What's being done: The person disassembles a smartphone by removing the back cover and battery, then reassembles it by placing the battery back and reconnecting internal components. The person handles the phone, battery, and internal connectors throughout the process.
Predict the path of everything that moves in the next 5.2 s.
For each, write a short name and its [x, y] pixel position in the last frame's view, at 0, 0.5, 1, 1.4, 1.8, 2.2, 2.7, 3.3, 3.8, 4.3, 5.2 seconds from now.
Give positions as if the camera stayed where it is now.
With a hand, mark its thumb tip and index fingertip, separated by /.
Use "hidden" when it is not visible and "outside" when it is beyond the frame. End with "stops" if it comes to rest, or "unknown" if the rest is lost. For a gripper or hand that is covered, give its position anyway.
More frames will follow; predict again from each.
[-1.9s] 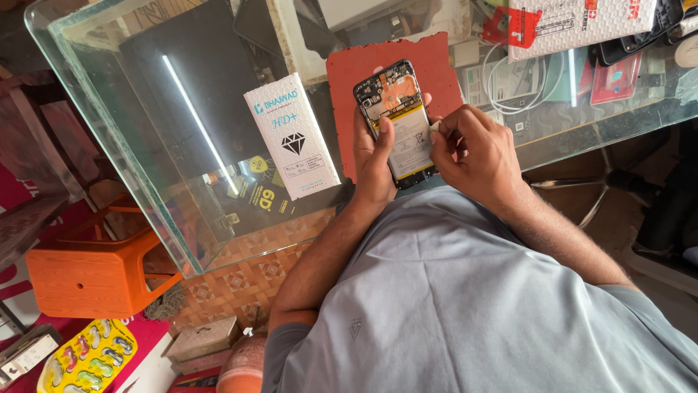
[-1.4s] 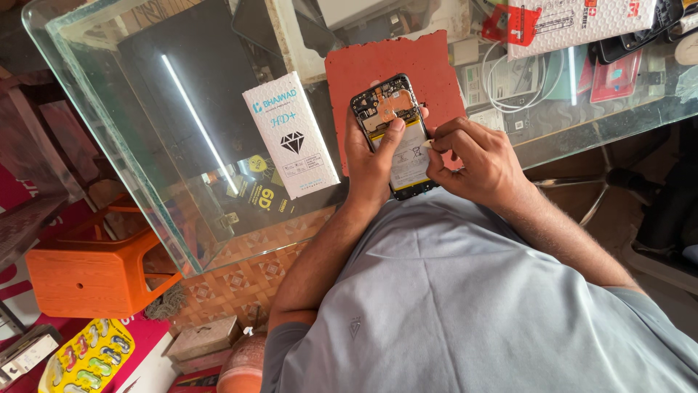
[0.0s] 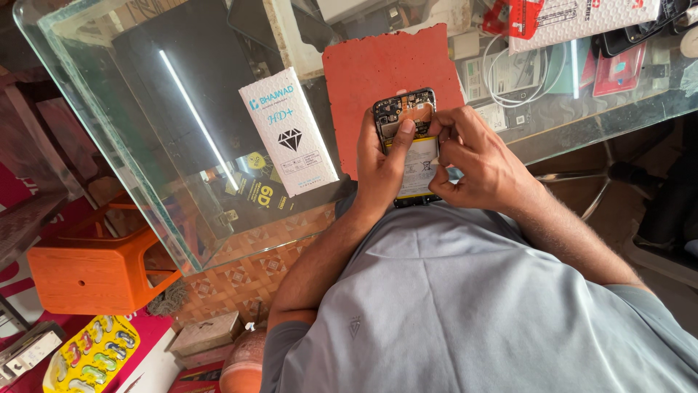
opened smartphone with exposed battery: [410, 148] [407, 148] [401, 143] [405, 146] [421, 157] [423, 158] [437, 165] [420, 153] [382, 129] stops
left hand: [407, 123]/[404, 104] [406, 125]/[400, 108] [401, 126]/[392, 96] [378, 119]/[396, 96] [402, 138]/[420, 122] [395, 135]/[421, 123] [416, 144]/[434, 135] [398, 131]/[418, 108] [359, 111]/[364, 84] [355, 115]/[362, 94] [356, 113]/[348, 82]
right hand: [442, 170]/[453, 164] [441, 167]/[453, 166] [438, 158]/[446, 152] [446, 140]/[449, 123] [446, 133]/[450, 126] [448, 126]/[456, 128] [446, 129]/[450, 124] [468, 121]/[447, 98] [416, 148]/[432, 132] [412, 147]/[427, 126] [419, 124]/[432, 118]

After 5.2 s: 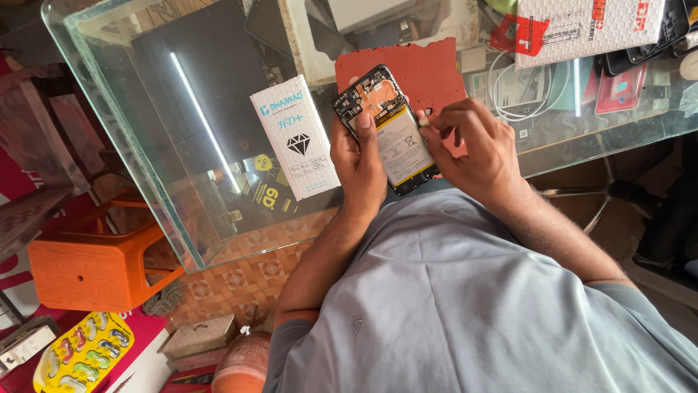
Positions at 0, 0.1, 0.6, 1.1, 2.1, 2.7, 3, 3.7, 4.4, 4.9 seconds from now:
opened smartphone with exposed battery: [387, 131] [386, 131] [389, 133] [389, 131] [391, 133] [392, 133] [408, 148] [447, 164] [444, 164] [432, 159]
left hand: [365, 116]/[358, 86] [363, 117]/[361, 91] [365, 123]/[359, 92] [357, 113]/[371, 94] [390, 126]/[374, 93] [365, 122]/[374, 96] [388, 127]/[396, 106] [438, 151]/[443, 135] [434, 149]/[440, 130] [427, 151]/[431, 118]
right hand: [426, 129]/[440, 123] [431, 123]/[439, 119] [432, 129]/[436, 128] [448, 130]/[444, 131] [430, 140]/[441, 129] [436, 139]/[439, 140] [449, 145]/[460, 126] [443, 141]/[452, 123] [452, 140]/[459, 108] [454, 150]/[450, 135]

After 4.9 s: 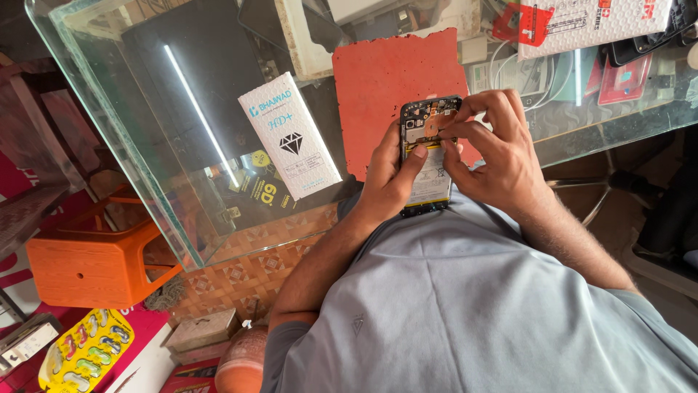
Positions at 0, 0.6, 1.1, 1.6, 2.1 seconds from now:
opened smartphone with exposed battery: [429, 156] [431, 155] [430, 159] [428, 158] [402, 140]
left hand: [424, 148]/[427, 114] [426, 147]/[428, 117] [426, 150]/[431, 121] [427, 148]/[430, 121] [371, 116]/[414, 104]
right hand: [452, 147]/[447, 132] [451, 148]/[446, 132] [451, 148]/[450, 133] [453, 150]/[451, 136] [438, 142]/[445, 137]

